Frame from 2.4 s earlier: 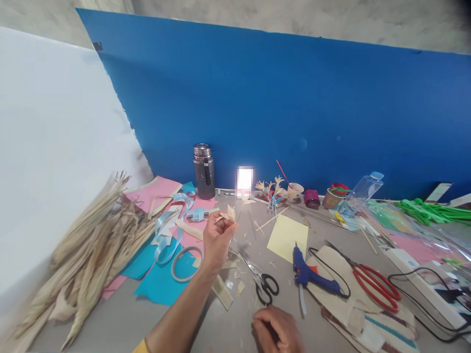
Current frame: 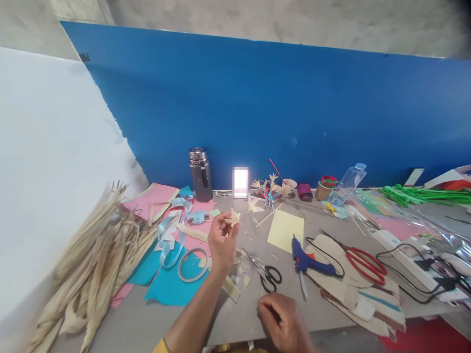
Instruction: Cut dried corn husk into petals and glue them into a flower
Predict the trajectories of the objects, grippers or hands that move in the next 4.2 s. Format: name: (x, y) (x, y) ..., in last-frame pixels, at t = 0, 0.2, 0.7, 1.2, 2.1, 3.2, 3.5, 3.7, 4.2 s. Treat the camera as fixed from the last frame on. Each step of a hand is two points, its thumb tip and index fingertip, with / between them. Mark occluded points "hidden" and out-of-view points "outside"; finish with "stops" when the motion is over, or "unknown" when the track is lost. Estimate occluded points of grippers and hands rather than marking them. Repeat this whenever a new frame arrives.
corn husk flower: (233, 218) (239, 222) (262, 238) (256, 223) (257, 183) stops
left hand: (240, 223)/(230, 217) (243, 225)/(234, 218) (267, 245)/(258, 230) (263, 239)/(250, 223) (235, 206)/(240, 204) (267, 280)/(265, 285) (250, 280)/(248, 301) (267, 286)/(259, 313) (193, 259)/(196, 268)
right hand: (263, 305)/(262, 318) (270, 283)/(262, 284) (262, 250)/(257, 252) (266, 254)/(268, 259) (254, 195)/(256, 195) (270, 272)/(272, 294) (278, 290)/(271, 295) (276, 289)/(269, 295) (273, 293)/(271, 305)

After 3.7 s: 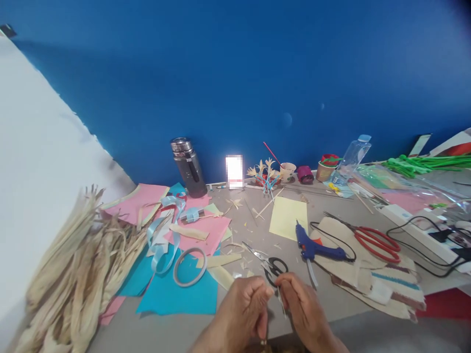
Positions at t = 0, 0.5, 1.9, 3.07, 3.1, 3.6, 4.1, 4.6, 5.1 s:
wide corn husk strip: (223, 260) (223, 260) (223, 260) (223, 260) (223, 260) (223, 260) (241, 269) (257, 346) (240, 325)
narrow corn husk strip: (222, 277) (222, 277) (208, 262) (184, 271) stops
left hand: (271, 282)/(264, 314) (182, 264)/(185, 274) (217, 251)/(218, 246) (188, 233)/(192, 232) (187, 232)/(191, 231) (184, 229)/(192, 222) (230, 262)/(231, 264) (243, 280)/(242, 283) (252, 302)/(245, 299)
right hand: (282, 283)/(275, 289) (279, 288)/(277, 300) (280, 290)/(278, 299) (277, 292)/(276, 300) (277, 292)/(276, 301) (277, 290)/(277, 301) (280, 285)/(279, 295) (274, 285)/(266, 273) (250, 285)/(260, 307)

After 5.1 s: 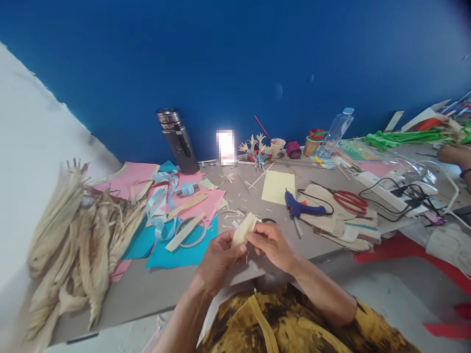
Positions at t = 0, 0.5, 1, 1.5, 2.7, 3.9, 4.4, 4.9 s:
wide corn husk strip: (244, 230) (248, 243) (252, 240) (253, 228) (262, 218) (252, 223) (262, 246) (282, 253)
left hand: (249, 245)/(242, 247) (252, 257)/(249, 256) (252, 256)/(245, 256) (250, 247)/(242, 250) (259, 236)/(259, 239) (253, 223)/(249, 224) (266, 250)/(263, 249) (250, 241)/(243, 248)
right hand: (246, 235)/(255, 251) (256, 246)/(253, 256) (247, 254)/(249, 245) (288, 223)/(280, 219) (270, 226)/(273, 221) unknown

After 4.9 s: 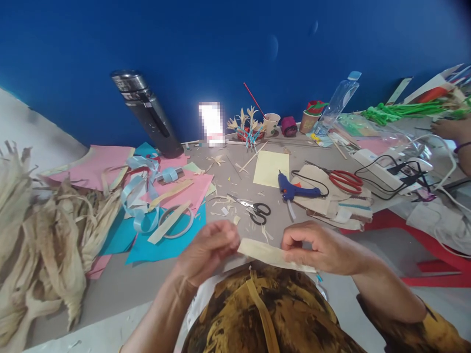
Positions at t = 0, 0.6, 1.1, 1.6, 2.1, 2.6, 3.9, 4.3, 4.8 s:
wide corn husk strip: (271, 255) (257, 217) (250, 225) (243, 227) (249, 243) (265, 260) (266, 207) (260, 192) (249, 190)
left hand: (236, 234)/(230, 241) (222, 221)/(220, 218) (237, 226)/(237, 234) (238, 229)/(239, 220) (253, 240)/(247, 242) (237, 238)/(237, 248) (219, 179)/(231, 193) (225, 171)/(228, 185) (225, 174)/(231, 180)
right hand: (281, 256)/(289, 260) (285, 218)/(277, 222) (275, 227)/(265, 232) (262, 229)/(261, 230) (247, 242)/(255, 249) (268, 264)/(273, 261) (265, 211)/(268, 212) (259, 195)/(263, 200) (247, 188)/(254, 196)

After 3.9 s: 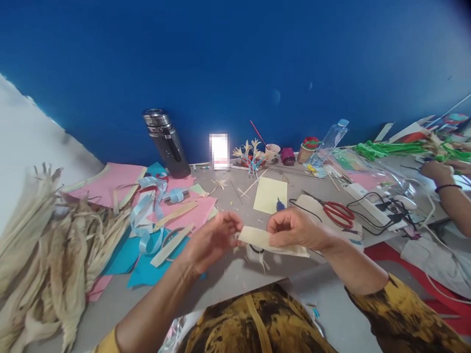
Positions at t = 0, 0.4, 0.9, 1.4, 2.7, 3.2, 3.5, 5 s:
wide corn husk strip: (269, 241) (264, 226) (254, 222) (249, 222) (244, 227) (242, 228) (249, 226) (244, 225)
left hand: (231, 215)/(239, 225) (236, 206)/(236, 216) (235, 207)/(238, 212) (254, 224)/(254, 226) (247, 231)/(240, 238) (247, 232)/(240, 239) (253, 230)/(244, 237) (248, 220)/(246, 221)
right hand: (267, 244)/(270, 244) (262, 228)/(265, 231) (253, 222)/(258, 226) (249, 211)/(256, 217) (262, 218)/(264, 214) (270, 205)/(267, 207) (255, 218)/(251, 217) (320, 250)/(320, 259)

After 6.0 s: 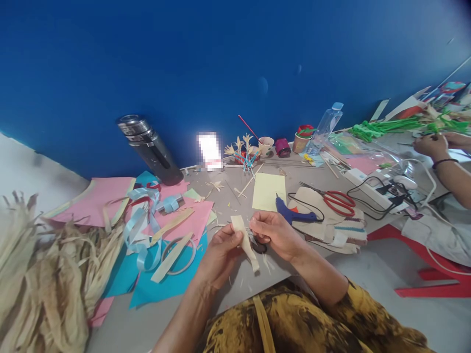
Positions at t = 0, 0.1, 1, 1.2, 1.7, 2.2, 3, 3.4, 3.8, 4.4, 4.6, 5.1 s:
wide corn husk strip: (244, 241) (240, 238) (241, 252) (244, 248) (229, 244) (216, 241) (224, 233) (236, 257) stops
black-handled scissors: (255, 243) (255, 243) (255, 243) (255, 243) (255, 243) (251, 236) (247, 249) (249, 251) (267, 232) (333, 212) (354, 209) (249, 209)
small cut husk piece: hidden hidden hidden hidden hidden hidden hidden hidden hidden (270, 264) (253, 233) (221, 233)
left hand: (245, 231)/(247, 229) (239, 226)/(240, 227) (253, 250)/(247, 245) (253, 252)/(246, 255) (237, 243)/(234, 248) (223, 241)/(218, 240) (226, 241)/(217, 231) (213, 225)/(222, 225) (247, 245)/(251, 229) (265, 261)/(271, 266) (253, 233)/(249, 237) (228, 233)/(226, 236)
right hand: (250, 225)/(256, 231) (254, 229)/(259, 234) (244, 233)/(252, 235) (247, 233)/(252, 235) (256, 222)/(260, 227) (265, 243)/(265, 242) (248, 266)/(264, 257) (249, 265)/(269, 259) (265, 246)/(263, 240) (318, 222)/(302, 216) (380, 225)/(314, 215) (255, 208)/(241, 216)

